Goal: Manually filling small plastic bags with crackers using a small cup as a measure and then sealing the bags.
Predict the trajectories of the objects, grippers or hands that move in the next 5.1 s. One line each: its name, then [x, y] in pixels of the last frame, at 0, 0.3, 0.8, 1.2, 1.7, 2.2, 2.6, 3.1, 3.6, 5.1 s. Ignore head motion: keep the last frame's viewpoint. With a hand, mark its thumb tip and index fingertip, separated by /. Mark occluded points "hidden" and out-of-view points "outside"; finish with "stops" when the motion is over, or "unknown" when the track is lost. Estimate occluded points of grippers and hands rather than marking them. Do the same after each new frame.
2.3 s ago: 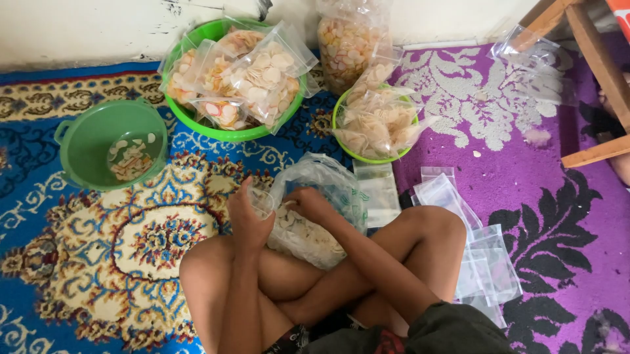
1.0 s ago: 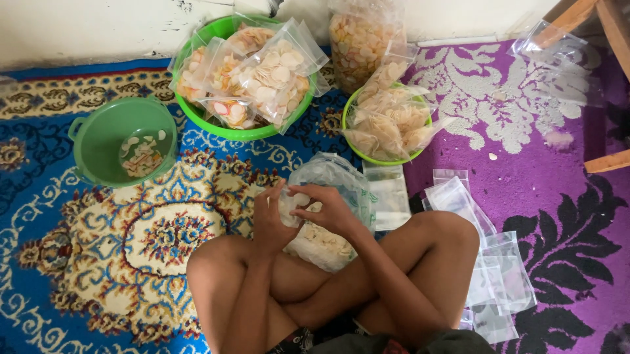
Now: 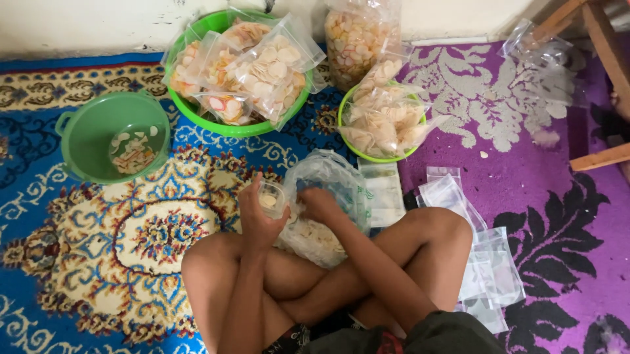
pale round cracker: hidden hidden [310, 178] [314, 199] hidden hidden hidden hidden hidden hidden
left hand: [290, 204]/[260, 172] [289, 203]/[257, 171] [294, 205]/[269, 173] [299, 206]/[273, 173] [295, 205]/[267, 173] [293, 205]/[264, 173] [292, 205]/[263, 174] [290, 204]/[261, 173] [291, 204]/[266, 174] [296, 206]/[271, 173]
right hand: [304, 216]/[301, 204] [307, 215]/[305, 203] [314, 178]/[307, 175] [301, 190]/[295, 176] [315, 216]/[314, 210] [311, 209]/[308, 204] [285, 208]/[285, 200] [297, 199]/[298, 197] [312, 191]/[308, 182] [308, 226]/[301, 217]

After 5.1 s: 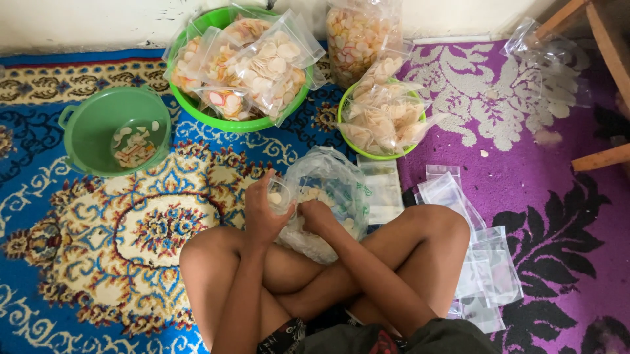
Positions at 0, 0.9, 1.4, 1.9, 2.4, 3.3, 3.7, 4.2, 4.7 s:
small clear plastic bag of crackers: [279, 196] [278, 196] [279, 195] [282, 199] [276, 198] [278, 198] [283, 199] [293, 201] [294, 201]
pale round cracker: hidden hidden hidden hidden hidden hidden [331, 182] [304, 197] hidden
left hand: [296, 202]/[272, 169] [297, 201]/[269, 169] [295, 198]/[270, 168] [302, 204]/[277, 172] [297, 203]/[270, 171] [299, 203]/[273, 172] [302, 205]/[280, 173] [308, 209]/[292, 175] [307, 210]/[293, 176]
right hand: [309, 223]/[302, 214] [320, 201]/[319, 201] [362, 114]/[353, 117] [311, 184]/[314, 182] [346, 236]/[346, 222] [331, 210]/[329, 209] [322, 180]/[316, 175] [302, 197]/[294, 184] [301, 198]/[296, 200]

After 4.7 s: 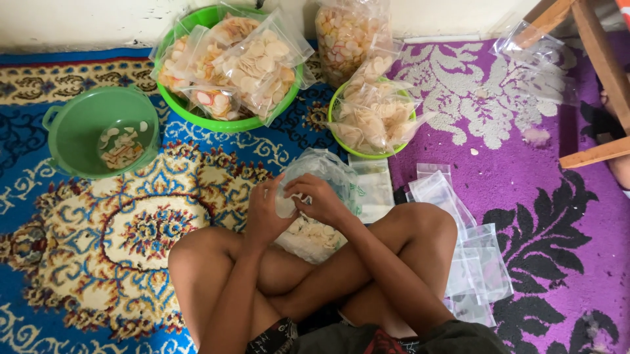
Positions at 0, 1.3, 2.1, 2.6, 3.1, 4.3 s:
small clear plastic bag of crackers: [285, 200] [264, 193] stops
left hand: [299, 208]/[284, 174] [286, 196]/[257, 166] [288, 199]/[258, 170] [287, 199]/[257, 170] stops
right hand: [293, 197]/[287, 198] [294, 216]/[292, 210] [281, 212]/[276, 205] [282, 205]/[279, 198] [289, 194]/[297, 198] [304, 194]/[303, 189]

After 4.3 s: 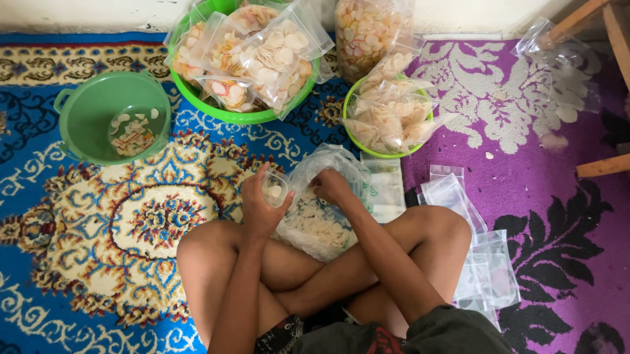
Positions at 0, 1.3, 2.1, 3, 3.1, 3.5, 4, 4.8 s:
right hand: [314, 189]/[312, 184] [322, 179]/[324, 176] [313, 196]/[313, 191] [310, 181]/[311, 181] [307, 183]/[309, 182] [308, 187]/[309, 184] [310, 187]/[312, 185] [319, 180]/[318, 173]

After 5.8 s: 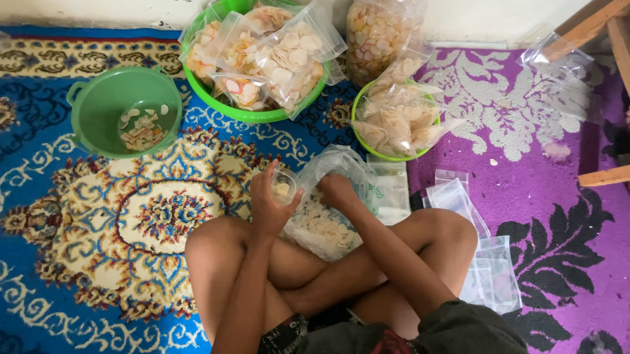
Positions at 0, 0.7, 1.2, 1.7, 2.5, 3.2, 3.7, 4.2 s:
small clear plastic bag of crackers: [282, 188] [286, 188] [284, 188] [285, 188] [293, 197] [297, 197] [263, 197] [269, 193]
left hand: [304, 191]/[277, 160] [306, 193]/[283, 161] [303, 190]/[278, 159] [305, 193]/[279, 160] [287, 197]/[272, 173] [324, 206]/[289, 166] [282, 190]/[247, 178] [289, 185]/[256, 172]
right hand: [324, 200]/[322, 190] [338, 199]/[340, 201] [338, 187]/[340, 180] [318, 180]/[325, 184] [289, 227]/[318, 159] [317, 250]/[315, 180] [341, 234]/[335, 214] [343, 202]/[337, 195]

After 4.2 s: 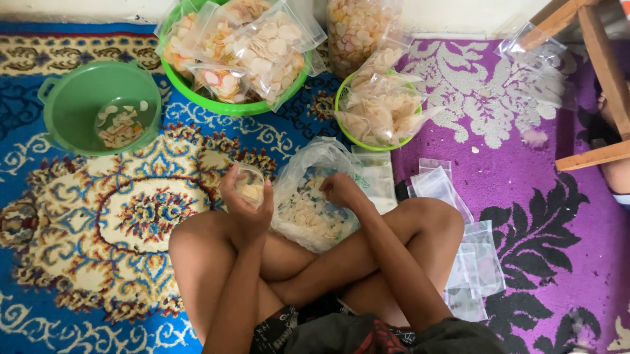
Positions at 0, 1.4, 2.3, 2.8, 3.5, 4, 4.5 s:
small clear plastic bag of crackers: [249, 188] [257, 189] [259, 189] [258, 189] [270, 191] [287, 191] [271, 188]
left hand: [269, 180]/[234, 167] [275, 181]/[246, 169] [277, 183]/[250, 168] [277, 183]/[250, 168] [288, 188]/[265, 170] [303, 192]/[285, 168] [292, 188]/[264, 165]
right hand: [327, 195]/[321, 189] [312, 213]/[310, 212] [310, 214]/[304, 212] [321, 203]/[319, 200] [319, 185]/[315, 183] [297, 187]/[292, 180] [313, 215]/[311, 203]

